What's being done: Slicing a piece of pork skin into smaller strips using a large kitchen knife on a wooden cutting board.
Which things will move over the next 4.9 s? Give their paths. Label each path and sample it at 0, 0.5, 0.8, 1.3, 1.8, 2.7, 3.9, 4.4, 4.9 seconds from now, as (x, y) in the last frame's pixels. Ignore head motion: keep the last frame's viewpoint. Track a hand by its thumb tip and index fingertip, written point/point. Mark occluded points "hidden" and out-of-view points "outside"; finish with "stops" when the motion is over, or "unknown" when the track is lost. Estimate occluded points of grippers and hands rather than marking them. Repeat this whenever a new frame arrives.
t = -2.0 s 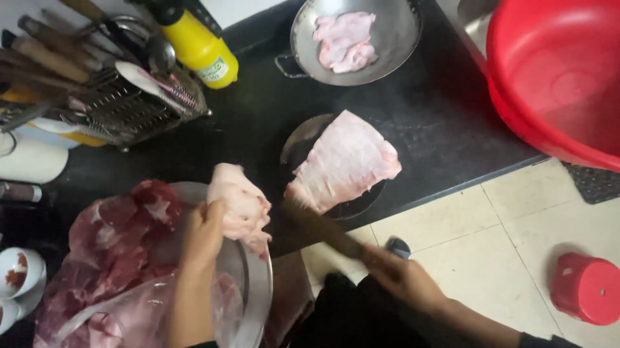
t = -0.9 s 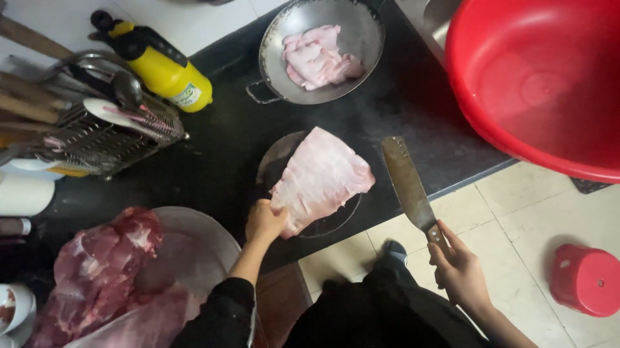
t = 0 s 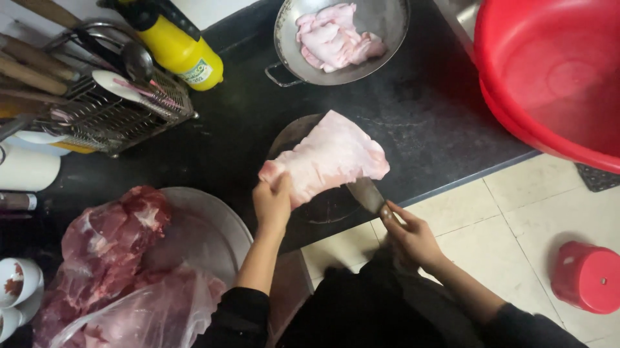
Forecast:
large kitchen knife: (369, 196) (382, 221) (422, 225) (382, 144) (378, 143) (367, 137) (364, 144) (372, 160) (381, 161)
large slab of pork skin: (326, 159) (316, 182) (323, 178) (319, 175) (324, 169) (322, 169) (320, 175) stops
left hand: (286, 176)/(283, 178) (270, 210)/(262, 213) (275, 198)/(260, 183) (337, 146)/(324, 126) (334, 147)/(323, 125) (336, 149)/(323, 128) (358, 170)/(334, 151) (359, 170)/(335, 152) (368, 174)/(341, 153)
right hand: (383, 222)/(383, 202) (407, 251)/(404, 228) (451, 270)/(453, 245) (417, 182)/(413, 160) (415, 170)/(406, 153) (398, 153)/(388, 140) (389, 161)/(381, 150) (413, 181)/(403, 170) (421, 182)/(410, 170)

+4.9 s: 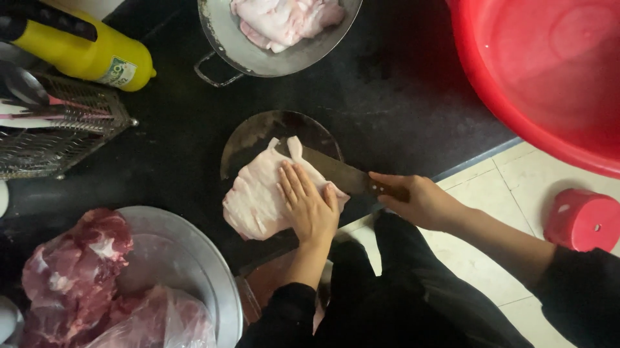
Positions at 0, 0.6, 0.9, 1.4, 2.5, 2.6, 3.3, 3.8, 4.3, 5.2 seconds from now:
large kitchen knife: (341, 175) (369, 209) (396, 239) (445, 215) (433, 218) (442, 241) (341, 179) (326, 183) (293, 160) (319, 184)
left hand: (330, 186)/(296, 166) (329, 188)/(297, 168) (326, 189)/(290, 171) (315, 201)/(327, 192) (295, 176)/(266, 158) (294, 178)/(265, 159) (292, 179)/(273, 157) (291, 177)/(265, 157) stops
right hand: (387, 201)/(376, 181) (418, 245)/(407, 216) (452, 290)/(442, 259) (482, 264)/(473, 246) (450, 268)/(452, 256) (460, 292)/(462, 277) (388, 231)/(389, 197) (374, 222)/(365, 194) (325, 187)/(319, 164) (364, 211)/(356, 188)

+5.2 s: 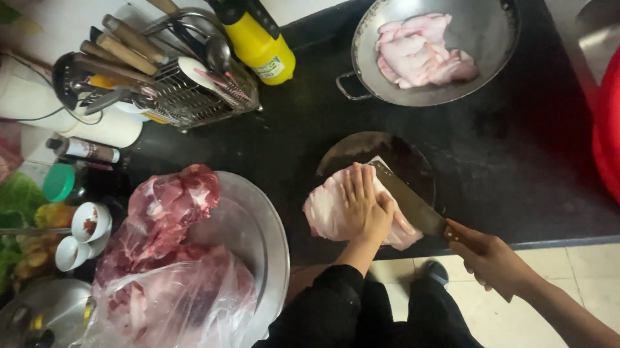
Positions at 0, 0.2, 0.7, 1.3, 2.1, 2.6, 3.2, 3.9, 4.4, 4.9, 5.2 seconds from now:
large kitchen knife: (414, 206) (414, 208) (402, 193) (415, 212) (429, 266) (439, 300) (471, 277) (418, 222) (398, 206) (390, 196) (398, 225)
left hand: (383, 196)/(368, 166) (382, 195)/(367, 168) (401, 219)/(383, 189) (408, 223)/(391, 190) (406, 224)/(391, 191) (404, 224)/(389, 194) (385, 230)/(384, 235) (376, 213)/(366, 181) (372, 208)/(361, 177) (373, 207)/(359, 176) (373, 206)/(356, 175)
right hand: (455, 244)/(448, 222) (456, 248)/(450, 224) (433, 238)/(429, 215) (446, 264)/(443, 240) (457, 321)/(456, 289) outside/(477, 328) (503, 347)/(511, 315) (441, 282)/(447, 249) (418, 257)/(421, 230) (411, 245)/(412, 217) (423, 285)/(423, 251)

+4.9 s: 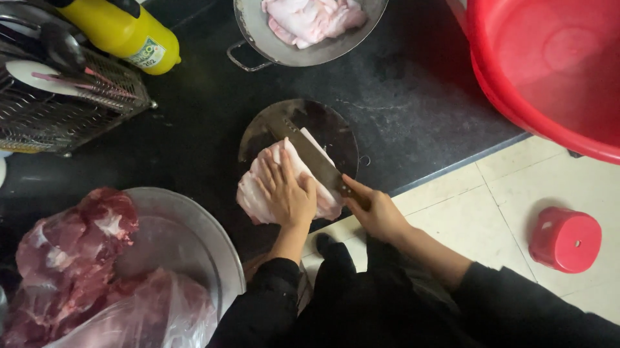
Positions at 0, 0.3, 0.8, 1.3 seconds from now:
large kitchen knife: (317, 161) (333, 187) (369, 234) (383, 267)
left hand: (305, 177)/(282, 150) (304, 176)/(279, 150) (293, 187)/(274, 154) (305, 234)/(316, 208)
right hand: (348, 203)/(343, 175) (368, 235)/(361, 204) (415, 280)/(406, 250) (422, 324)/(421, 295)

